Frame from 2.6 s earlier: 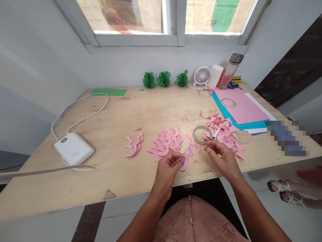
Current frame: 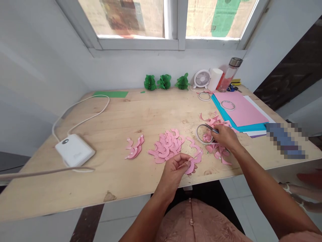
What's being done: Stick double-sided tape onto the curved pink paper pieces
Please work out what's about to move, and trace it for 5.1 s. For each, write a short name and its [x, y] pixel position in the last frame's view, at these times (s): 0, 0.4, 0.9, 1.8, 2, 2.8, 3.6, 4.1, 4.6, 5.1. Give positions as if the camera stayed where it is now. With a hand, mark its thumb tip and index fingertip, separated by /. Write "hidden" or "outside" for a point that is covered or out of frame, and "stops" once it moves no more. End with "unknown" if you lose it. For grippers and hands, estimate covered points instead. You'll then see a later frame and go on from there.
curved pink paper piece: [194, 163] [206, 165] [206, 155] [198, 159] [199, 159] [197, 158] [193, 161] [189, 158] [191, 163] [182, 162]
roll of double-sided tape: [205, 134] [204, 132] [205, 136] [203, 137] [202, 137] [199, 137] [196, 139] [195, 139] [196, 141] [209, 143]
blue thread snips: [214, 130] [214, 129] [217, 126] [221, 142] stops
left hand: [194, 162]/[193, 162] [193, 163]/[204, 164] [193, 155]/[202, 156] [199, 161]/[201, 156] [201, 162]/[203, 159] [199, 161]/[201, 159] [196, 162]/[197, 158] [192, 161]/[193, 158] [196, 164]/[196, 163] [186, 163]/[184, 164]
right hand: [212, 133]/[214, 136] [213, 131]/[214, 135] [212, 127]/[215, 132] [216, 141]/[214, 139] [207, 146]/[204, 144] [208, 143]/[205, 143] [216, 133]/[216, 124] [219, 129]/[216, 129] [207, 144]/[200, 145] [212, 143]/[208, 142]

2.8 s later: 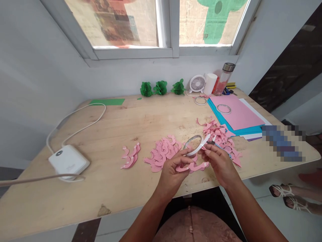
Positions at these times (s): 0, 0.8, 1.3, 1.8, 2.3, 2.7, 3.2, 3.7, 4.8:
curved pink paper piece: [193, 167] [188, 170] [184, 167] [186, 173] [178, 170] [177, 166] [178, 172] [177, 186] [173, 194]
roll of double-sided tape: [194, 145] [190, 148] [189, 148] [190, 150] [203, 151] [195, 160] [190, 167] [189, 166] [185, 164]
left hand: [194, 170]/[196, 168] [191, 171]/[192, 166] [188, 170]/[188, 167] [191, 173]/[190, 172] [181, 172]/[180, 172] [177, 169]/[174, 157] [177, 170]/[179, 171] [173, 179]/[169, 177] [181, 165]/[182, 156]
right hand: [204, 150]/[200, 150] [211, 139]/[212, 129] [215, 134]/[212, 134] [202, 151]/[196, 152] [208, 150]/[204, 149] [200, 162]/[196, 164] [193, 171]/[189, 176] [190, 173]/[187, 178] [186, 178]/[186, 184]

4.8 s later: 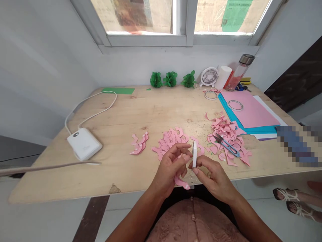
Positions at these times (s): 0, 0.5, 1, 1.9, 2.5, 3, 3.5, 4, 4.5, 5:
curved pink paper piece: [181, 182] [185, 185] [183, 187] [185, 188] [184, 188] [183, 191] [183, 192] [183, 192] [183, 187] [183, 188]
roll of double-sided tape: [194, 155] [194, 154] [190, 161] [193, 162] [192, 164] [192, 168] stops
blue thread snips: [227, 145] [227, 145] [225, 145] [234, 142] [211, 154] [210, 158] [210, 158] [210, 158] [213, 163] [212, 160]
left hand: [190, 156]/[191, 148] [196, 162]/[197, 159] [192, 159]/[192, 158] [197, 160]/[196, 160] [199, 162]/[197, 162] [201, 164]/[199, 167] stops
right hand: [194, 170]/[193, 175] [192, 167]/[191, 172] [220, 148]/[220, 145] [233, 141]/[228, 137] [212, 156]/[206, 153] [212, 160]/[203, 158] [211, 159]/[204, 159] [212, 158]/[205, 157] [215, 155]/[206, 161] [214, 154]/[206, 159]

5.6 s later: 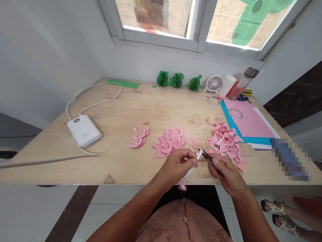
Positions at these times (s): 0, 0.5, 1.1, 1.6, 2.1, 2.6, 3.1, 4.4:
right hand: [211, 158]/[203, 162] [210, 159]/[203, 162] [209, 160]/[201, 161] [208, 161]/[202, 159] [208, 164]/[202, 160] [209, 162]/[202, 159] [208, 165]/[201, 161] [206, 164]/[202, 162]

